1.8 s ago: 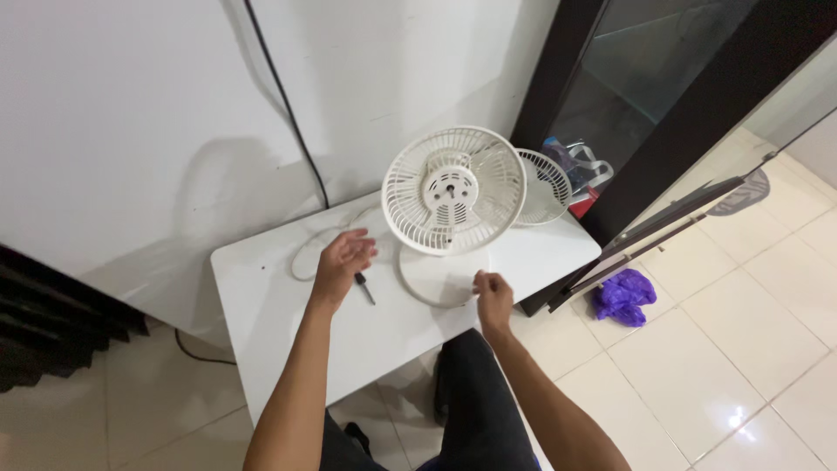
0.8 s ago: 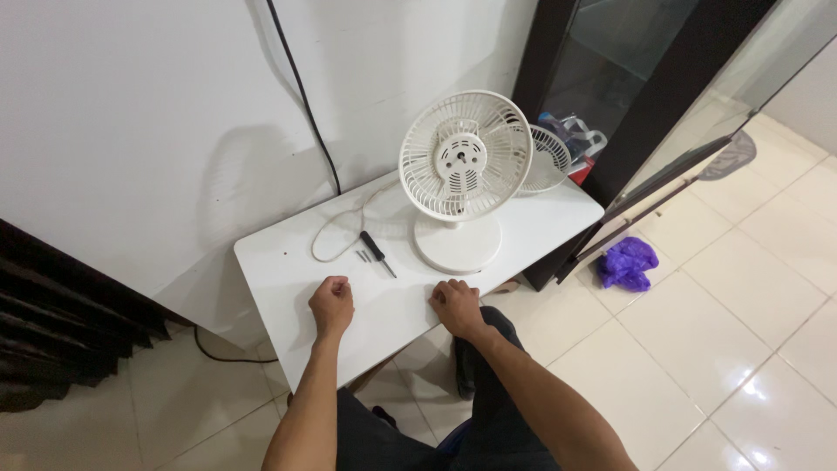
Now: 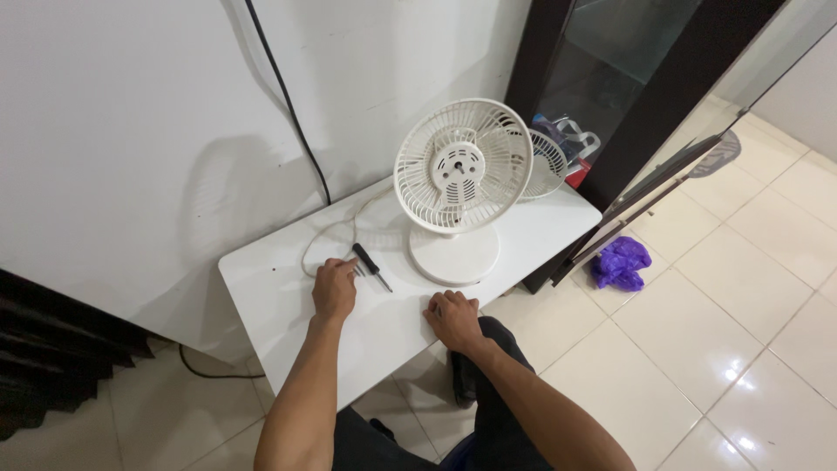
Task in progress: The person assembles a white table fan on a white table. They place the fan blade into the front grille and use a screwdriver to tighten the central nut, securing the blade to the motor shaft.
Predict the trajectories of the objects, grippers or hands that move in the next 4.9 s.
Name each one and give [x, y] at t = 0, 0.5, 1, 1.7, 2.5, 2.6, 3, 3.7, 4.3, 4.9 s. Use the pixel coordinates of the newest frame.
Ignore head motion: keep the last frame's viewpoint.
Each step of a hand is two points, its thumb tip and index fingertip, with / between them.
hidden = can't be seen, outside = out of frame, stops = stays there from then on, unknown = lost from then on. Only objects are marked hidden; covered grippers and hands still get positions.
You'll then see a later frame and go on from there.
small metal screw: [361, 270] [361, 270] [395, 274] [454, 282] [466, 265] [464, 248] [453, 194] [453, 175] [454, 174] hidden
left hand: [353, 274]/[357, 260] [352, 271]/[354, 267] [341, 274]/[344, 268] [456, 285]/[450, 285] [463, 269]/[463, 265] [456, 261]/[457, 256] [447, 203]/[444, 200] [449, 188]/[447, 180] [450, 180]/[449, 174] [450, 177]/[450, 172]
right hand: [426, 314]/[433, 310] [427, 314]/[433, 312] [427, 316]/[434, 313] [458, 274]/[450, 274] [470, 260]/[461, 261] [468, 255]/[462, 252] [471, 193]/[473, 176] [465, 183]/[459, 163] stops

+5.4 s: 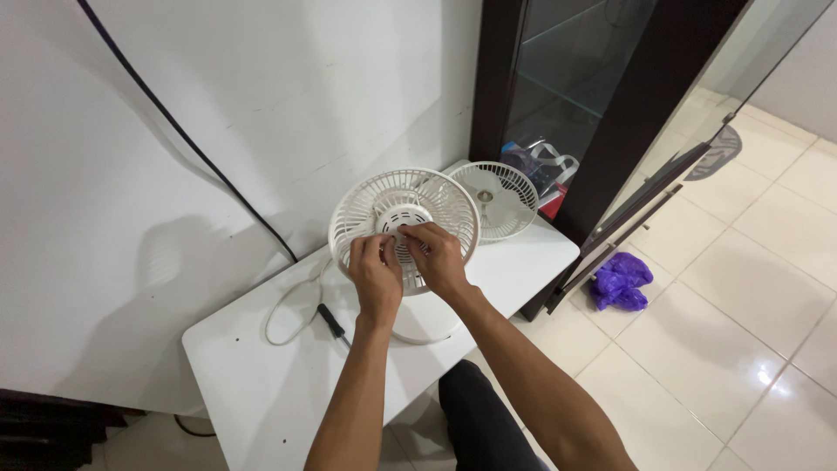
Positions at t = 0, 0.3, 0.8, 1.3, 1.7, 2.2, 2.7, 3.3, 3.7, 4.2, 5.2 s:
left hand: [390, 242]/[390, 236] [393, 240]/[386, 240] [391, 239]/[376, 231] [391, 240]/[376, 232] [390, 243]/[374, 238] [391, 242]/[377, 243] [390, 243]/[372, 244] [382, 245]/[366, 245] [380, 265]/[376, 258] [332, 309]/[330, 307] [338, 339]/[347, 328]
right hand: [407, 239]/[401, 228] [408, 240]/[403, 230] [408, 243]/[402, 228] [406, 238]/[402, 227] [406, 239]/[400, 228] [412, 242]/[403, 228] [416, 242]/[404, 231] [415, 245]/[403, 233] [417, 245]/[403, 227] [435, 286]/[435, 282] [444, 342]/[441, 332]

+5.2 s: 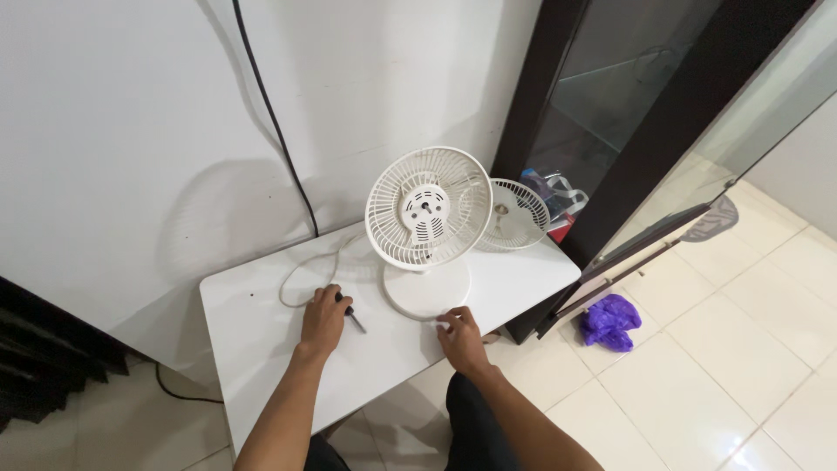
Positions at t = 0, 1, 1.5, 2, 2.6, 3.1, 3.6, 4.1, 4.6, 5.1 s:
black-handled screwdriver: [348, 310] [343, 240] [362, 207] [357, 207] [352, 202] [349, 205] [389, 242] [402, 244] stops
left hand: [339, 310]/[349, 302] [371, 242]/[350, 234] [369, 213]/[363, 191] [364, 212]/[362, 191] [361, 206]/[360, 192] [360, 212]/[346, 189] [394, 262]/[382, 234] [402, 259]/[394, 232] stops
right hand: [439, 329]/[438, 320] [466, 246]/[493, 229] [434, 219]/[434, 204] [427, 216]/[425, 208] [425, 217]/[422, 207] [424, 221]/[422, 210] [434, 223]/[421, 206] [431, 227]/[420, 205] stops

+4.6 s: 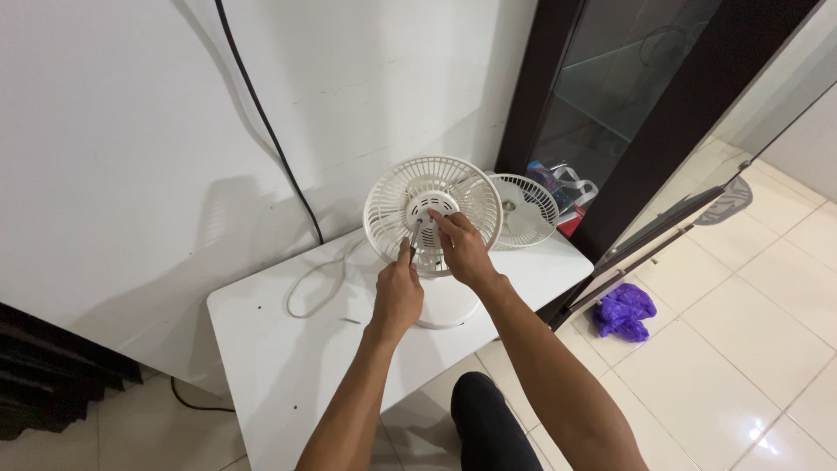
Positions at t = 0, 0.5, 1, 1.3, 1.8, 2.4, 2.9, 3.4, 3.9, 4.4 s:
left hand: [414, 266]/[405, 238] [417, 269]/[406, 240] [411, 258]/[403, 238] [416, 261]/[397, 242] [418, 275]/[408, 264] [418, 276]/[407, 262] [417, 276]/[410, 266] stops
right hand: [442, 234]/[429, 210] [438, 233]/[429, 210] [434, 241]/[439, 224] [419, 249]/[406, 266] [419, 244]/[401, 254] [420, 250]/[407, 260] stops

